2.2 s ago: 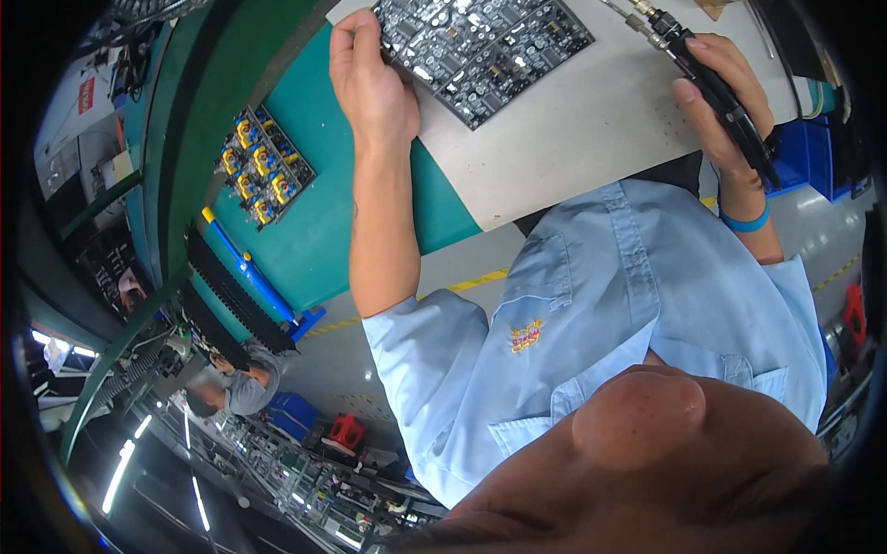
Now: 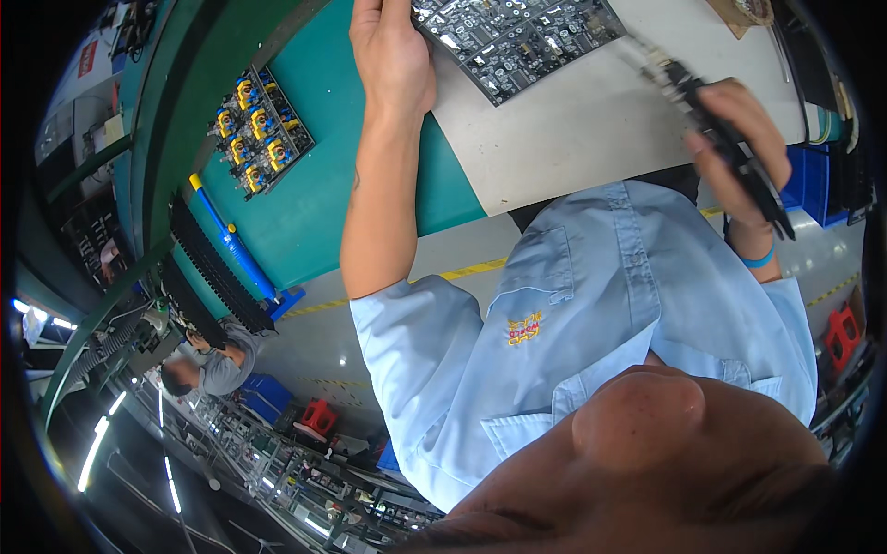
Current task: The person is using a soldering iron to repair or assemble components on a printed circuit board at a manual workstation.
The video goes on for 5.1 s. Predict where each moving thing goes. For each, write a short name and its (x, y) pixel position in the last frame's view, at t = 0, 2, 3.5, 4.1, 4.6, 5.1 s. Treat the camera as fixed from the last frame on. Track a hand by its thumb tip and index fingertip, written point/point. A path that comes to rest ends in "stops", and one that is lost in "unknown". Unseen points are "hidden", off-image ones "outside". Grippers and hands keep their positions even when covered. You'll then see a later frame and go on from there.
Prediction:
black soldering iron with solder feed tube: (710, 122) (669, 123) (671, 128) (650, 110) (645, 106) (667, 111)
right hand: (694, 135)/(700, 91) (653, 137)/(647, 95) (653, 142)/(646, 103) (633, 127)/(616, 81) (628, 118)/(605, 73) (651, 123)/(637, 73)

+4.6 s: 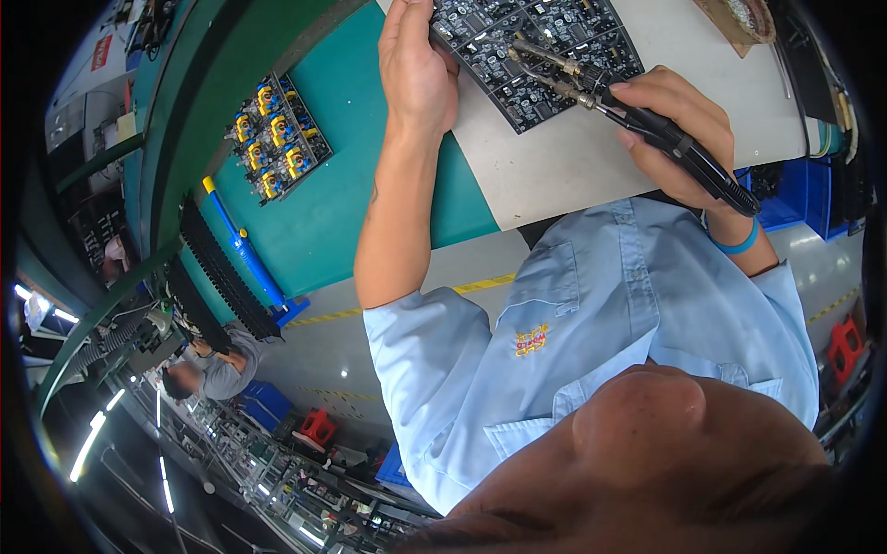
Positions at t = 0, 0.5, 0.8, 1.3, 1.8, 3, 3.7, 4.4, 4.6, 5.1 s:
black soldering iron with solder feed tube: (649, 125) (670, 129) (771, 122) (697, 143) hidden (637, 97) (718, 103) (696, 108) (658, 95) (655, 91)
right hand: (632, 136)/(612, 94) (654, 140)/(642, 94) (733, 124)/(756, 89) (674, 145)/(682, 104) unknown

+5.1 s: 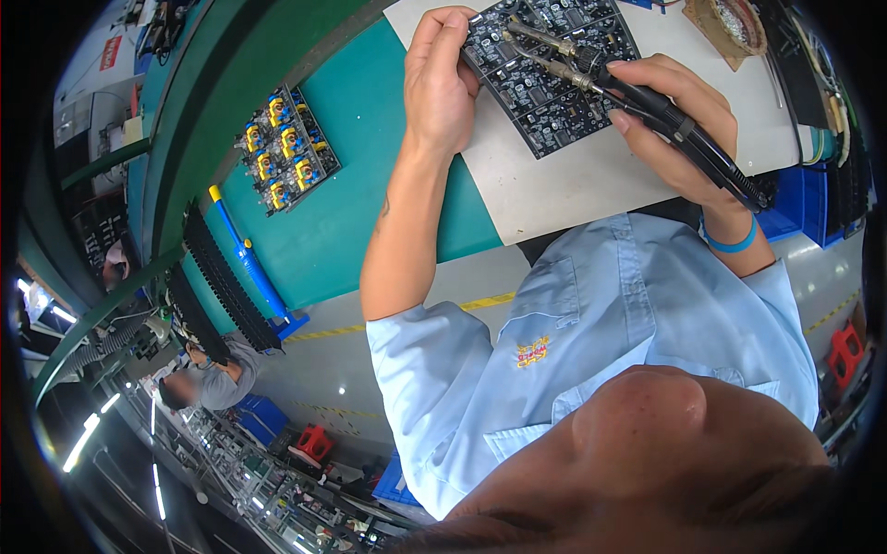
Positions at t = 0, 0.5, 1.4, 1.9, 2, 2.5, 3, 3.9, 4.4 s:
black soldering iron with solder feed tube: (651, 108) (701, 116) (729, 119) (733, 117) (734, 116) (730, 116) (729, 123) stops
black circuit board panel: (549, 68) (553, 67) (554, 67) (555, 69) (555, 70) (554, 71) (552, 70) (402, 49) hidden
left hand: (455, 13)/(475, 9) (451, 9)/(476, 7) (445, 10)/(476, 5) (449, 11)/(477, 4) (448, 11)/(476, 4) (446, 12)/(473, 5) (445, 19)/(469, 12) (325, 41)/(338, 34) outside
right hand: (626, 117)/(609, 71) (674, 126)/(675, 75) (708, 130)/(732, 94) unknown

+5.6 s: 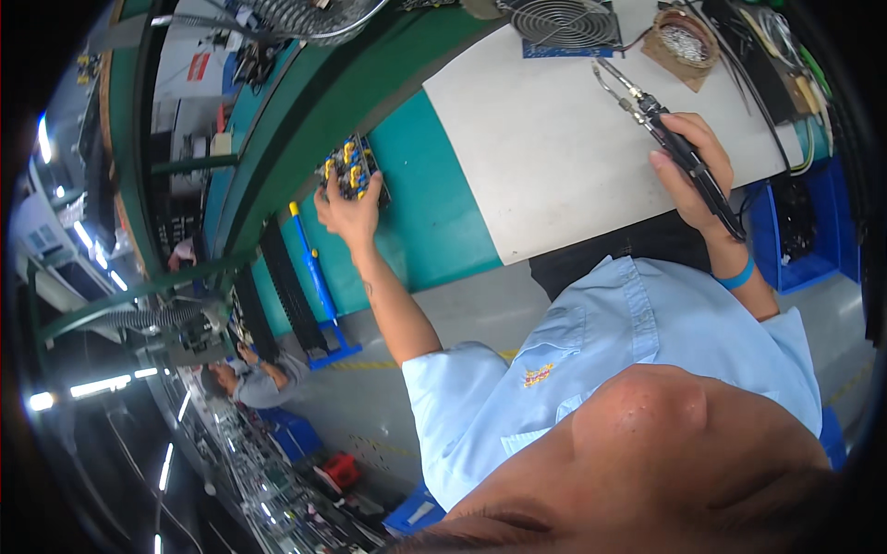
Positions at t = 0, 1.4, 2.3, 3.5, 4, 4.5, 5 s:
black circuit board panel with yellow components: (352, 172) (498, 124) (501, 112) (492, 117) stops
left hand: (378, 177)/(335, 175) (431, 84)/(447, 71) (459, 108)/(454, 77) (457, 89)/(433, 82) stops

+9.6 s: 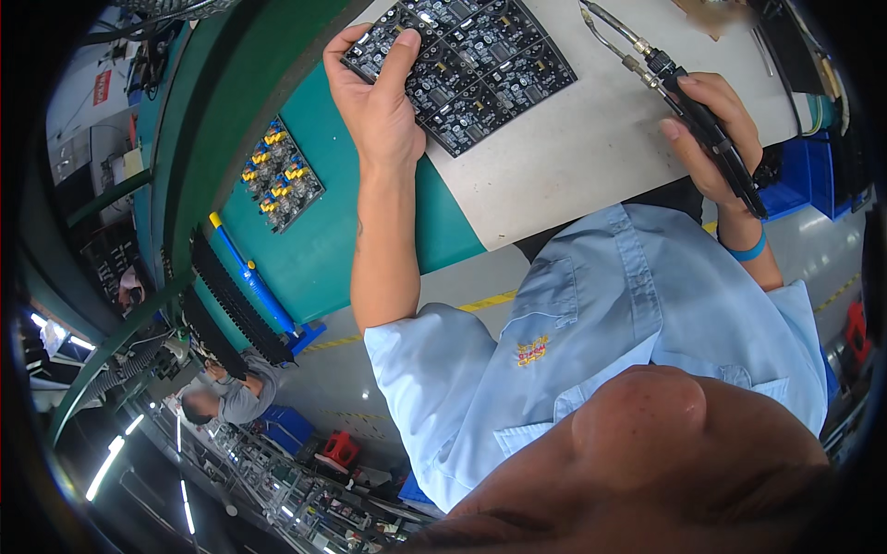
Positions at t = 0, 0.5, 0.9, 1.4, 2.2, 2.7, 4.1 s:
black soldering iron with solder feed tube: (696, 116) (695, 117) (687, 104) (654, 101) (646, 104) (641, 105) (658, 113)

